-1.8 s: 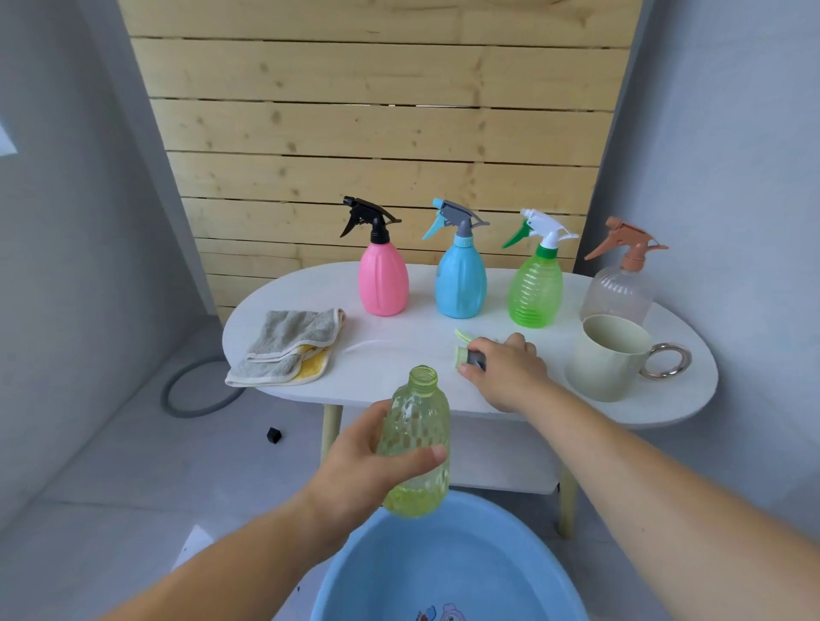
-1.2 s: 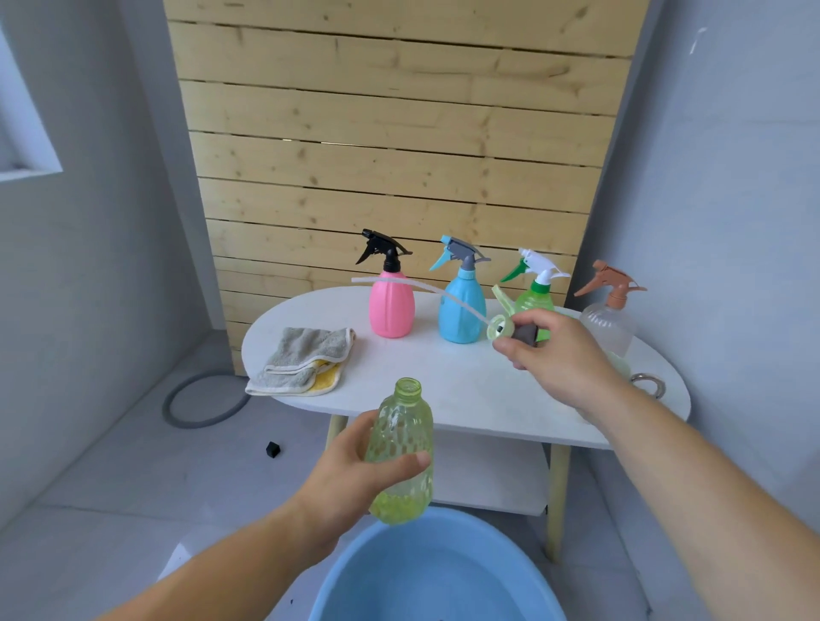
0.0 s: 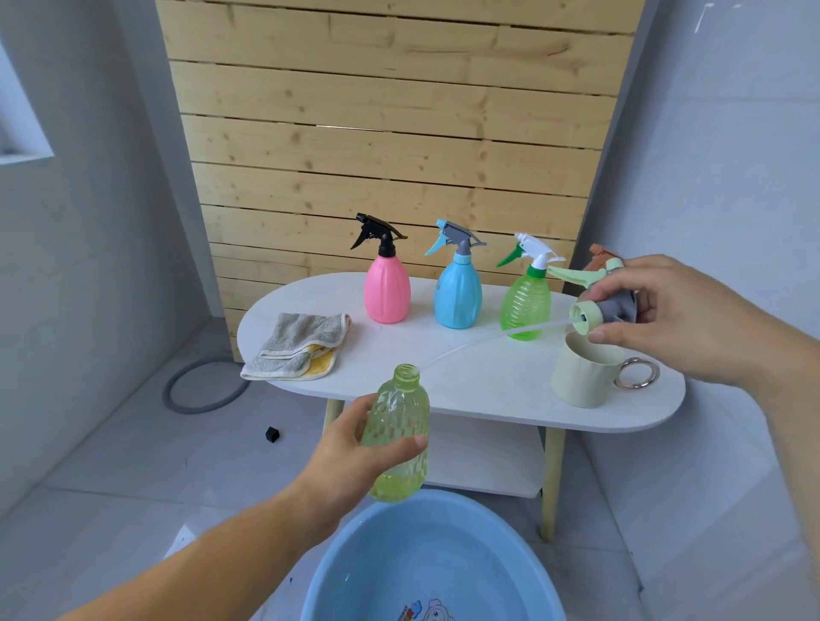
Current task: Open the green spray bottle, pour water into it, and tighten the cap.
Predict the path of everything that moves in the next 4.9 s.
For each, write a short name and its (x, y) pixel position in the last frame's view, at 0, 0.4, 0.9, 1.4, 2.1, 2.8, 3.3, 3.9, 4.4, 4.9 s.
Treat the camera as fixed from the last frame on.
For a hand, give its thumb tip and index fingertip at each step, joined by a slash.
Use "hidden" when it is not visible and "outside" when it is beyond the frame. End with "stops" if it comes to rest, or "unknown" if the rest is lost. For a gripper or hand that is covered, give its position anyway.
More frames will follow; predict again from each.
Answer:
translucent yellow-green dimpled bottle: (398, 435) (417, 439) (442, 364) (437, 339) (441, 336) (445, 336) (449, 338) (455, 339) stops
gray and pale green spray head: (607, 300) (530, 294) (452, 250) (442, 256) (442, 253) (442, 255) (447, 255) (453, 258) stops
left hand: (426, 448)/(403, 406) (444, 454)/(427, 408) (463, 371)/(451, 339) (454, 340)/(447, 314) (448, 338)/(447, 300) (452, 341)/(449, 303) (456, 346)/(443, 299) (474, 343)/(449, 298) (465, 351)/(453, 309) (464, 354)/(452, 311)
right hand: (583, 341)/(578, 312) (512, 339)/(512, 308) (455, 274)/(431, 246) (450, 276)/(431, 228) (437, 280)/(436, 226) (430, 282)/(435, 228) (441, 282)/(442, 233) (441, 286)/(445, 235) (456, 290)/(448, 238) (462, 290)/(454, 237)

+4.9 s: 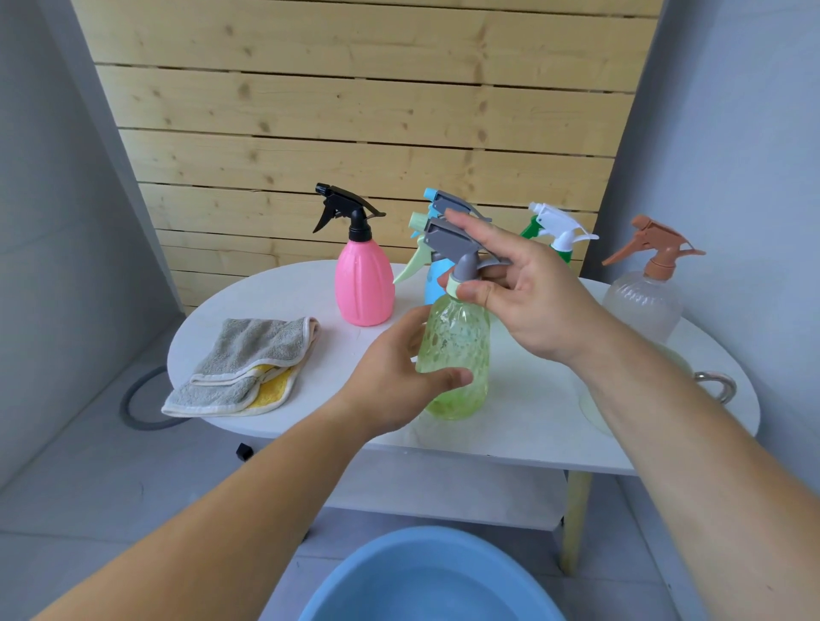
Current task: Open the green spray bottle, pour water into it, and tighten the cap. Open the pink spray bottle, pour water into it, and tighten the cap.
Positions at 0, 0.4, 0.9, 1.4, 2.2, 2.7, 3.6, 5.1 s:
translucent yellow-green dimpled bottle: (456, 356) (456, 351) (348, 293) (252, 247) (264, 266) stops
gray and pale green spray head: (451, 245) (451, 243) (327, 167) (231, 151) (234, 181) stops
pink bottle: (364, 283) (364, 283) (364, 283) (364, 283) (364, 283) (359, 278) (453, 505) (428, 500)
black spray head: (347, 207) (347, 207) (347, 207) (347, 207) (347, 207) (353, 201) (530, 340) (492, 342)
left hand: (466, 377)/(449, 314) (489, 380)/(450, 312) (373, 315)/(351, 270) (271, 257)/(265, 221) (237, 232)/(220, 220) (373, 290)/(346, 250) (492, 613)/(445, 444) (405, 484)/(443, 475)
right hand: (461, 288)/(447, 211) (453, 290)/(461, 214) (397, 258)/(369, 266) (287, 223)/(256, 231) (330, 233)/(326, 260) (355, 230)/(358, 244) (514, 388)/(506, 371) (493, 381)/(468, 354)

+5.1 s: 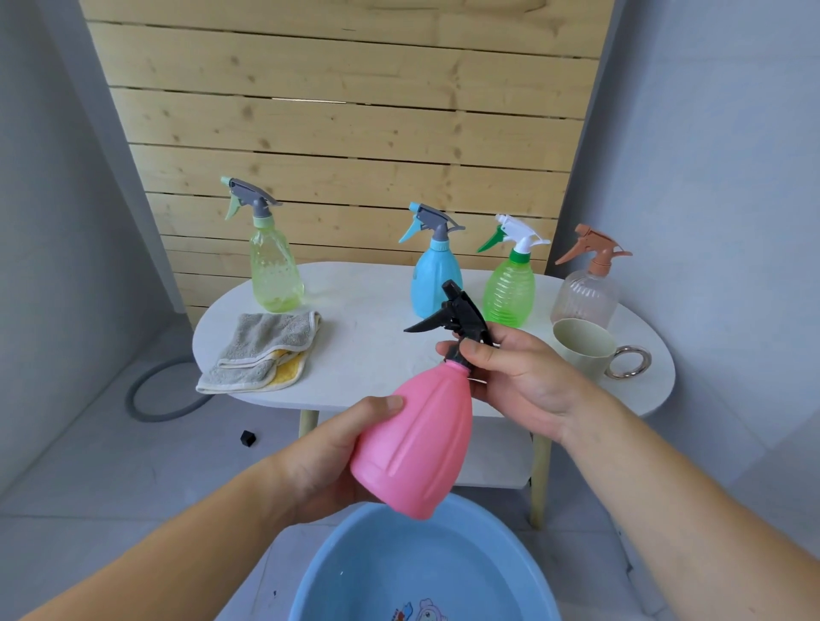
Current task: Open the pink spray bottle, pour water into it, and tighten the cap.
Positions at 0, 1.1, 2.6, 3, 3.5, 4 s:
pink bottle: (418, 439) (433, 448) (418, 454) (495, 453) (537, 477) (468, 560)
black spray head: (461, 320) (463, 328) (452, 359) stops
cream mug with metal ring handle: (582, 350) (582, 350) (582, 350) (582, 350) (577, 356) (518, 427)
left hand: (403, 412)/(428, 420) (431, 446)/(453, 434) (438, 458)/(421, 417) (496, 460)/(471, 407) (529, 485)/(506, 429) (470, 546)/(455, 473)
right hand: (462, 346)/(445, 330) (462, 357)/(446, 338) (465, 352)/(470, 364) (620, 326)/(605, 325) (621, 355)/(624, 373) (570, 435)/(586, 476)

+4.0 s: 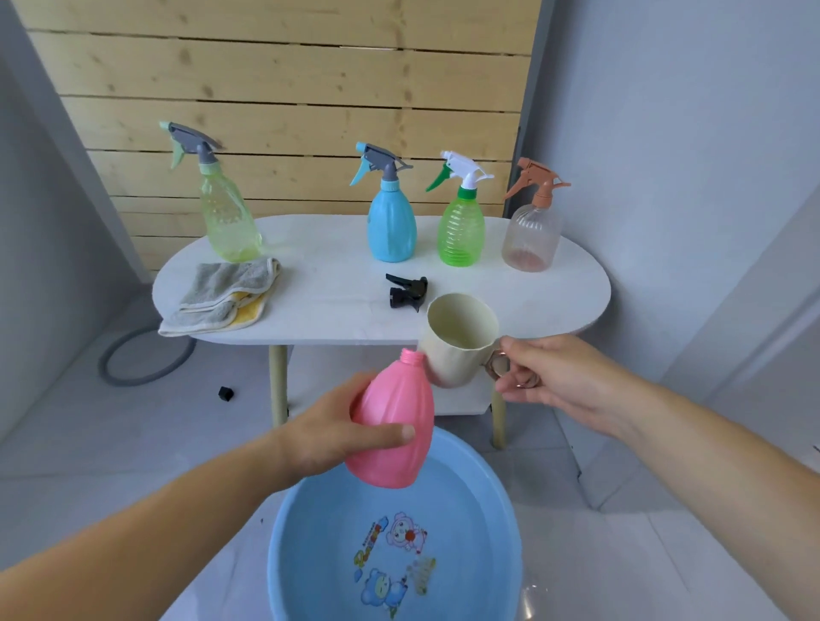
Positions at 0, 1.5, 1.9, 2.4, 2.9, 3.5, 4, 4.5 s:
pink bottle: (392, 423) (355, 552) (355, 553) (345, 537) (352, 466) (348, 445) (355, 439) (362, 440)
cream mug with metal ring handle: (457, 339) (411, 483) (409, 493) (395, 472) (400, 397) (381, 346) (391, 342) (393, 340)
left hand: (410, 433)/(402, 383) (374, 554)/(356, 526) (374, 556)/(355, 526) (364, 561)/(340, 501) (368, 503)/(352, 422) (372, 487)/(348, 396) (380, 481)/(356, 391) (385, 481)/(361, 393)
right hand: (500, 340)/(512, 372) (426, 505)/(446, 514) (423, 513)/(439, 524) (426, 473)/(428, 490) (454, 392)/(466, 429) (452, 342)/(457, 387) (454, 340)/(459, 380) (457, 340)/(460, 378)

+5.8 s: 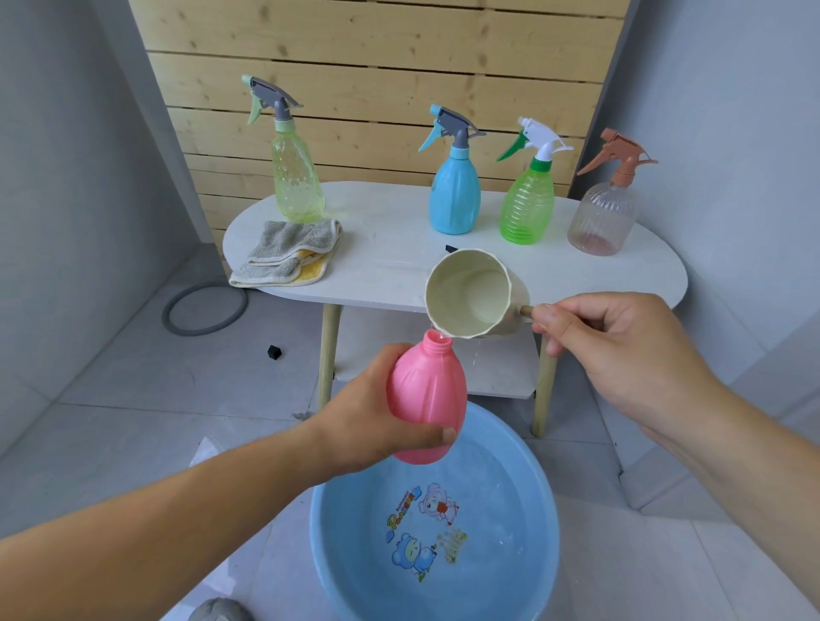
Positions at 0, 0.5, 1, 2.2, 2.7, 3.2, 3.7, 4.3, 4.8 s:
right hand: (536, 306)/(541, 341) (536, 307)/(532, 332) (538, 307)/(532, 331) (536, 308)/(529, 328) (536, 308)/(529, 322) (534, 310)/(527, 316) (533, 308)/(531, 325) (533, 311)/(532, 319) (537, 314)/(526, 311)

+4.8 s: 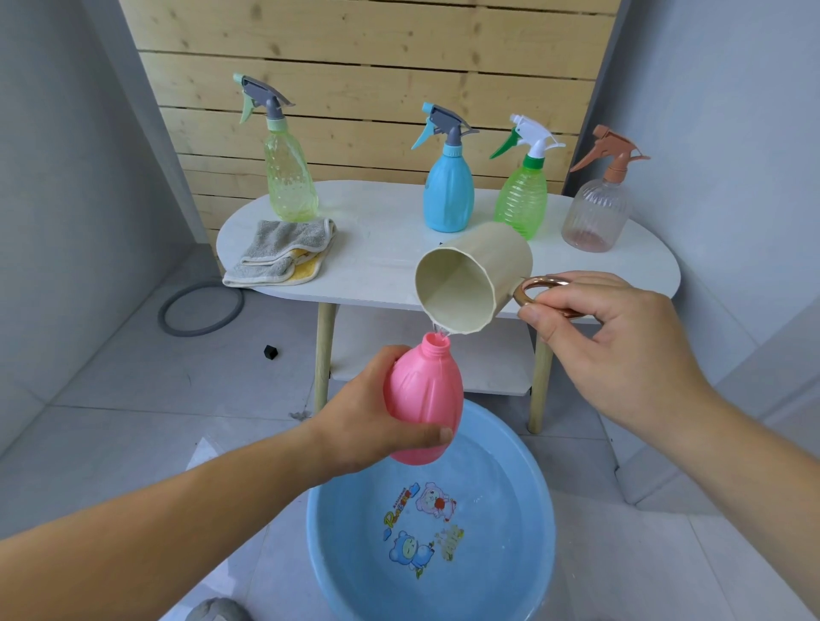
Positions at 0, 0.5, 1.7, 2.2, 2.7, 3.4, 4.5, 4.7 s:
pink bottle: (424, 401) (424, 401) (422, 400) (402, 409) (410, 448) (399, 435) (378, 403) (377, 388)
cream mug with metal ring handle: (473, 278) (472, 274) (454, 282) (454, 382) (458, 442) (447, 450) (442, 383) (454, 342)
left hand: (446, 436)/(423, 355) (448, 439)/(424, 356) (446, 433)/(421, 354) (424, 442)/(403, 365) (429, 484)/(412, 406) (414, 465)/(401, 397) (399, 436)/(381, 361) (400, 420)/(379, 346)
right hand: (527, 310)/(516, 307) (526, 309)/(520, 311) (511, 323)/(510, 335) (486, 379)/(482, 402) (473, 446)/(484, 474) (459, 461)/(461, 481) (480, 386)/(480, 411) (506, 349)/(511, 387)

